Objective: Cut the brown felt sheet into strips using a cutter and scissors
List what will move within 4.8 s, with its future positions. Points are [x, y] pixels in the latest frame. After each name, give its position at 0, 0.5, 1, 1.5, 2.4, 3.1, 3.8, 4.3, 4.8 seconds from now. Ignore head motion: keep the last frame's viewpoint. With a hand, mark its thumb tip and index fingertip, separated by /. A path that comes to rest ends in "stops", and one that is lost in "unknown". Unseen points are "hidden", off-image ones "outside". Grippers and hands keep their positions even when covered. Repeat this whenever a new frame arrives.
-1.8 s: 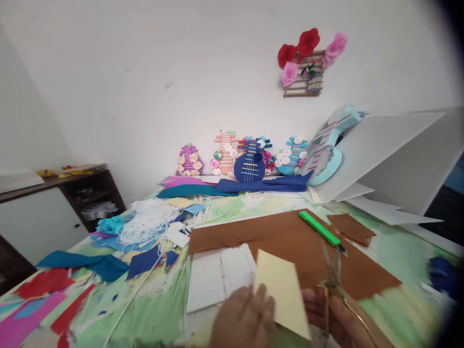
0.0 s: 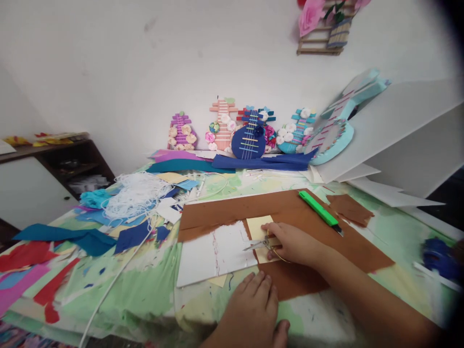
gold-handled scissors: [266, 244] [264, 245] [264, 244] [266, 242] [269, 236] [267, 240] [267, 240] [266, 240] [284, 225]
left hand: [288, 325]/[278, 291] [288, 321]/[279, 290] [281, 311]/[272, 300] [269, 297]/[267, 296] [255, 238]/[250, 235] [253, 253]/[248, 228] [253, 254]/[248, 227] [257, 251]/[250, 225] [264, 258]/[258, 230]
right hand: [271, 256]/[262, 231] [271, 255]/[260, 233] [269, 256]/[260, 232] [270, 258]/[261, 231] [270, 252]/[267, 234] [270, 258]/[264, 236] [269, 254]/[265, 236] [268, 254]/[265, 237] [287, 234]/[292, 232]

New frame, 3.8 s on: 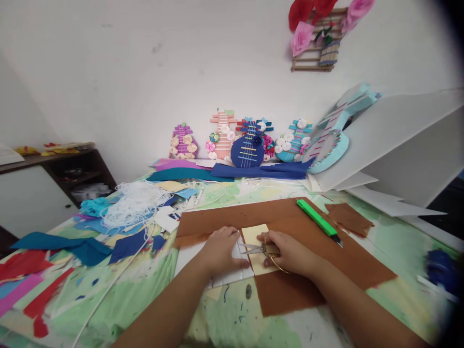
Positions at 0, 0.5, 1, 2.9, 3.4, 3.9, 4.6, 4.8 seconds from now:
gold-handled scissors: [263, 249] [263, 249] [281, 234] [324, 246] stops
green utility cutter: [318, 219] [318, 219] [318, 219] [322, 228] [275, 199] [262, 207] [268, 210] [266, 210]
large brown felt sheet on white board: [285, 229] [285, 229] [285, 229] [289, 249] [278, 245] stops
left hand: [249, 265]/[244, 237] [253, 262]/[247, 234] [260, 269]/[255, 240] [264, 271]/[254, 254] [267, 272]/[256, 254] [269, 274]/[257, 250] stops
right hand: [266, 265]/[262, 246] [264, 265]/[261, 246] [284, 244]/[289, 241] [310, 223]/[322, 224] [268, 195]/[268, 199] [247, 211]/[248, 208] [245, 222]/[246, 218] [245, 222]/[246, 218]

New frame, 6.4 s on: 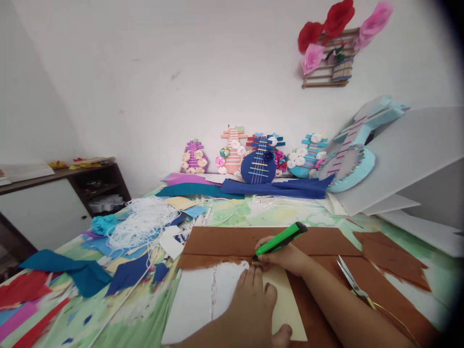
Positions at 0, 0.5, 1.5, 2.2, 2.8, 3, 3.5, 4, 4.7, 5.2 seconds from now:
green utility cutter: [281, 240] [281, 239] [284, 240] [285, 239] [288, 237] [286, 236] [288, 236] [289, 236] [293, 236] [293, 237]
left hand: [290, 332]/[270, 289] [291, 333]/[270, 289] [293, 331]/[271, 279] stops
right hand: [261, 258]/[258, 249] [261, 257]/[259, 249] [265, 258]/[261, 251] [265, 257]/[262, 250] [268, 256]/[266, 249] [267, 257]/[265, 250] [269, 255]/[267, 249] [271, 255]/[268, 249] [275, 255]/[272, 250] [276, 257]/[272, 250]

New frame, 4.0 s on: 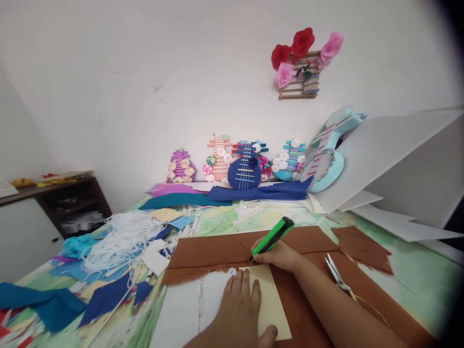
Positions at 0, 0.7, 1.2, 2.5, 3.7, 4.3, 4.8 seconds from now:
right hand: [256, 259]/[253, 253] [259, 258]/[256, 254] [260, 260]/[257, 253] [263, 259]/[260, 255] stops

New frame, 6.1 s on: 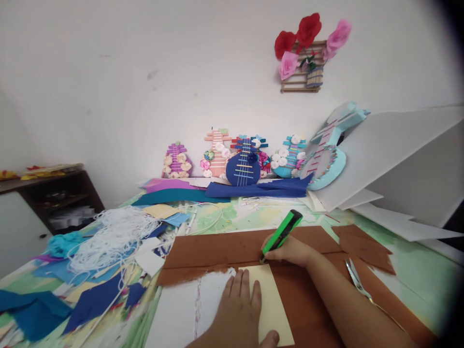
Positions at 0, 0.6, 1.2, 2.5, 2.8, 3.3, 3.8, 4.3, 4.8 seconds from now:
pale yellow card: [267, 304] [267, 304] [267, 304] [267, 304] [266, 315] [268, 341] stops
green utility cutter: [282, 233] [285, 232] [286, 232] [269, 218] [283, 226] [288, 231] [284, 235] [286, 232] [281, 235]
left hand: [277, 333]/[258, 282] [279, 334]/[258, 282] [274, 334]/[258, 283] [278, 341]/[260, 283] [277, 344]/[256, 302] [284, 315]/[272, 283] stops
right hand: [267, 257]/[263, 252] [269, 255]/[266, 250] [272, 255]/[267, 249] [261, 240]/[270, 240] [267, 243]/[277, 248] [270, 245]/[276, 252] [265, 250]/[273, 255] [267, 247]/[277, 253] [263, 250]/[275, 255]

